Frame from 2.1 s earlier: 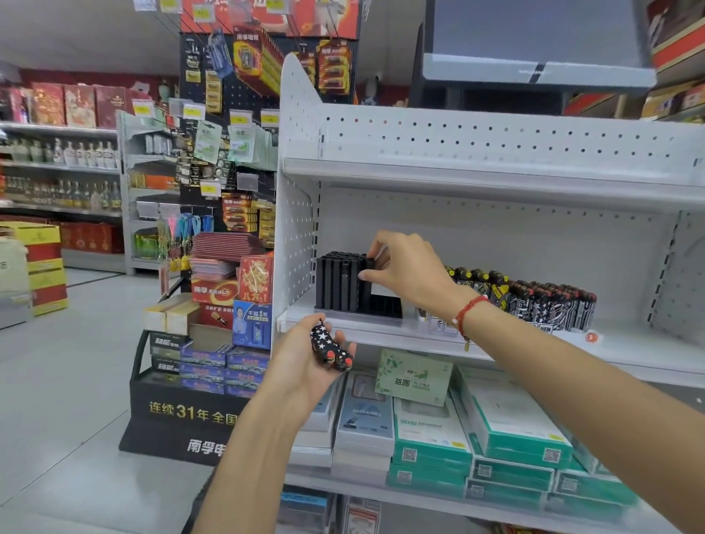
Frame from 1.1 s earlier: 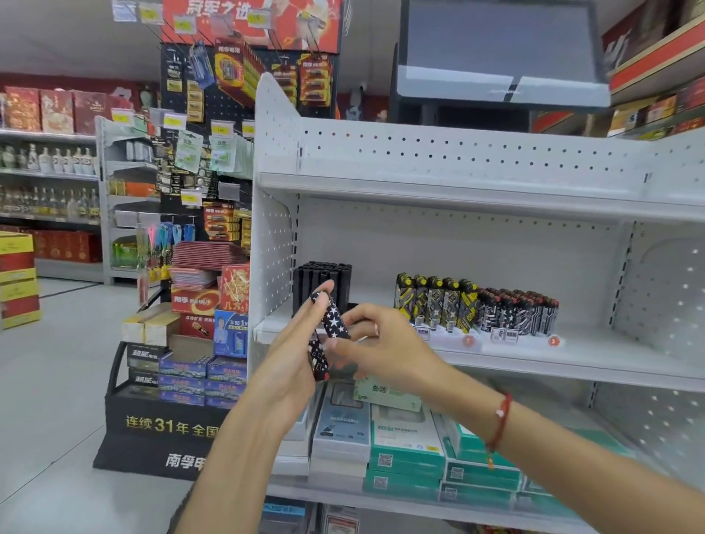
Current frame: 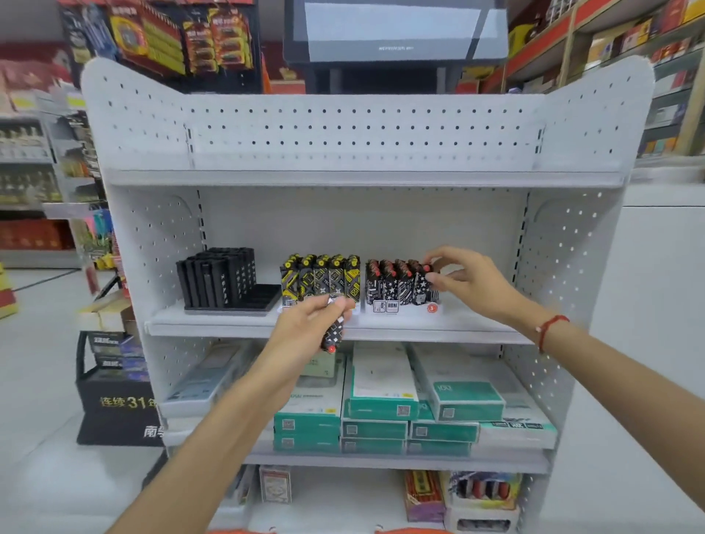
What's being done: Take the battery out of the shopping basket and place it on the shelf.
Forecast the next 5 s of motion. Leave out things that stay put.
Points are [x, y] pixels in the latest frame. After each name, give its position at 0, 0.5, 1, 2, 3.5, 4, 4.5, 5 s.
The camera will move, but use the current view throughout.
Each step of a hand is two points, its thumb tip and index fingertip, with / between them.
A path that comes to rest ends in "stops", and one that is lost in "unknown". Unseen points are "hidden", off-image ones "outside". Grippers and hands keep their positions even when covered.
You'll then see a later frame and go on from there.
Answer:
black star-patterned lighter: [333, 331] [375, 305] [380, 288] [384, 274] [320, 315] [444, 259] [443, 277] [432, 286]
left hand: [345, 296]/[356, 296] [371, 274]/[370, 265] [375, 259]/[370, 252] [368, 280]/[354, 277] [336, 297]/[342, 302] [461, 253]/[445, 237] [416, 278]/[425, 263] [434, 268]/[438, 261]
right hand: [427, 274]/[420, 264] [421, 277]/[416, 264] [426, 281]/[418, 276] [418, 276]/[417, 263] [410, 289]/[411, 264] [439, 280]/[440, 259] [434, 291]/[446, 268] [433, 295]/[441, 280]

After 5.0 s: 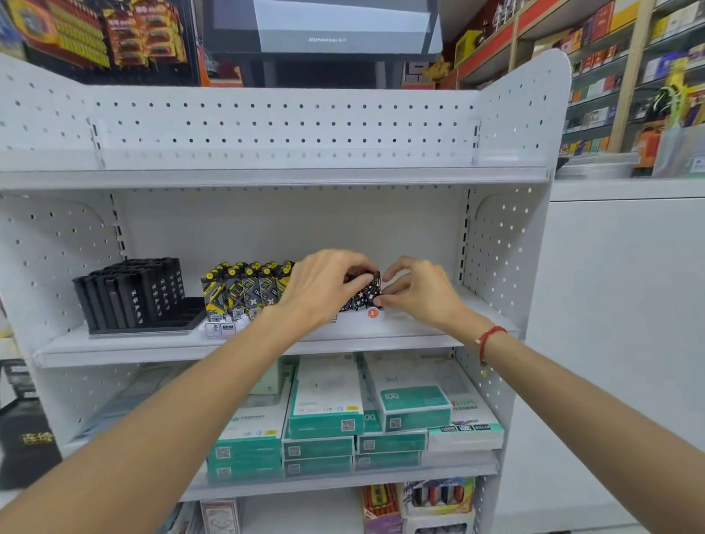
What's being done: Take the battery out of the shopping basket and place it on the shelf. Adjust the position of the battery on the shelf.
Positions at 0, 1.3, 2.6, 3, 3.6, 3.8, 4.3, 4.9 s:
tray of red-capped black-and-white lighters: [351, 297] [348, 294] [405, 187] [386, 91] [387, 139] [387, 140] [464, 136] [451, 129]
left hand: [372, 271]/[377, 263] [334, 318]/[314, 272] [390, 223]/[352, 130] [377, 103]/[357, 96] [373, 122]/[331, 124] [353, 129]/[357, 105] [422, 121]/[427, 87] [221, 232]/[244, 212]
right hand: [374, 300]/[383, 283] [358, 324]/[358, 258] [436, 239]/[436, 108] [401, 118]/[401, 56] [420, 115]/[405, 94] [428, 109]/[394, 98] [505, 121]/[472, 102] [320, 282]/[306, 282]

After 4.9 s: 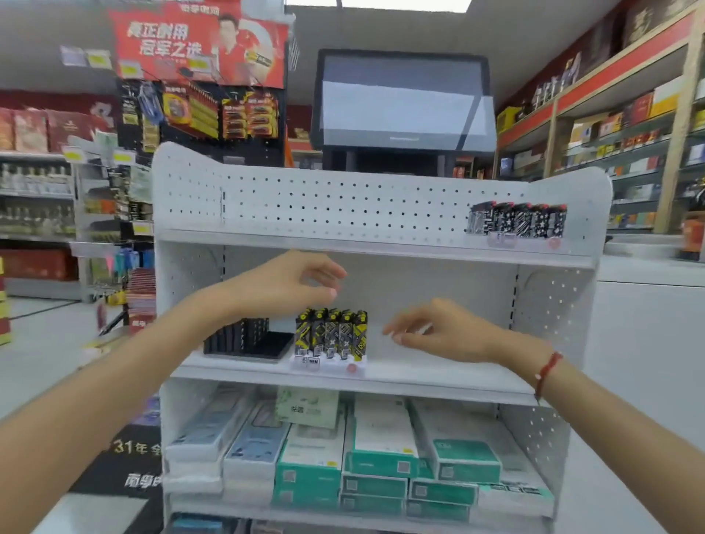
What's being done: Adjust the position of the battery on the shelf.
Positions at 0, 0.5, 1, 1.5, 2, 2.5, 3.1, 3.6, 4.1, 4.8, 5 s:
tray of yellow-and-black lighters: [331, 340] [330, 338] [351, 329] [373, 320] [400, 180] [408, 211] [430, 217] stops
tray of black lighters: [245, 339] [245, 339] [245, 339] [245, 339] [245, 339] [245, 339] [245, 339] [245, 339] [240, 329] [332, 330] [329, 329]
left hand: [342, 290]/[357, 276] [322, 354]/[311, 304] [342, 349]/[333, 306] [368, 343]/[358, 290] [393, 222]/[363, 141] [402, 224]/[384, 198] [400, 226]/[397, 196] [360, 231]/[374, 215] [241, 302]/[246, 279] [281, 314]/[294, 293] [304, 344]/[316, 329]
right hand: [401, 333]/[388, 332] [341, 371]/[349, 307] [359, 358]/[364, 301] [385, 350]/[384, 282] [422, 225]/[434, 136] [423, 225]/[421, 183] [457, 192]/[443, 190] [413, 223]/[400, 222] [278, 345]/[269, 350] [374, 327]/[365, 323] [337, 352]/[340, 329]

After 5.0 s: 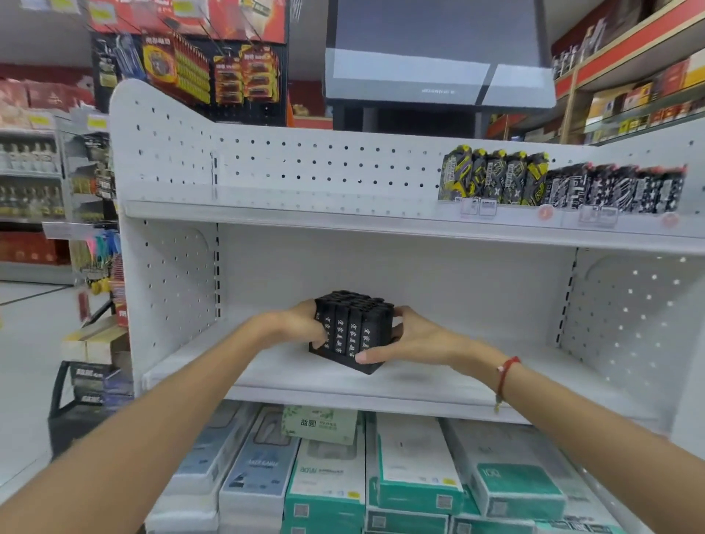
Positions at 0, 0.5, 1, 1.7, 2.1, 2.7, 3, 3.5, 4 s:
tray of black lighters: [352, 330] [357, 335] [362, 334] [411, 310] [416, 53] [388, 159] [374, 169] [378, 170] [412, 179]
left hand: [319, 347]/[332, 327] [329, 360]/[329, 320] [347, 366]/[348, 328] [377, 384]/[387, 296] [384, 154]/[360, 120] [368, 193]/[360, 189] [360, 205]/[347, 203] [388, 170]/[375, 92] [433, 179]/[412, 139]
right hand: [364, 360]/[367, 330] [379, 369]/[367, 321] [387, 370]/[369, 335] [456, 396]/[392, 285] [450, 170]/[411, 79] [405, 165]/[382, 126] [391, 171]/[369, 137] [477, 120]/[448, 110] [507, 159]/[481, 149]

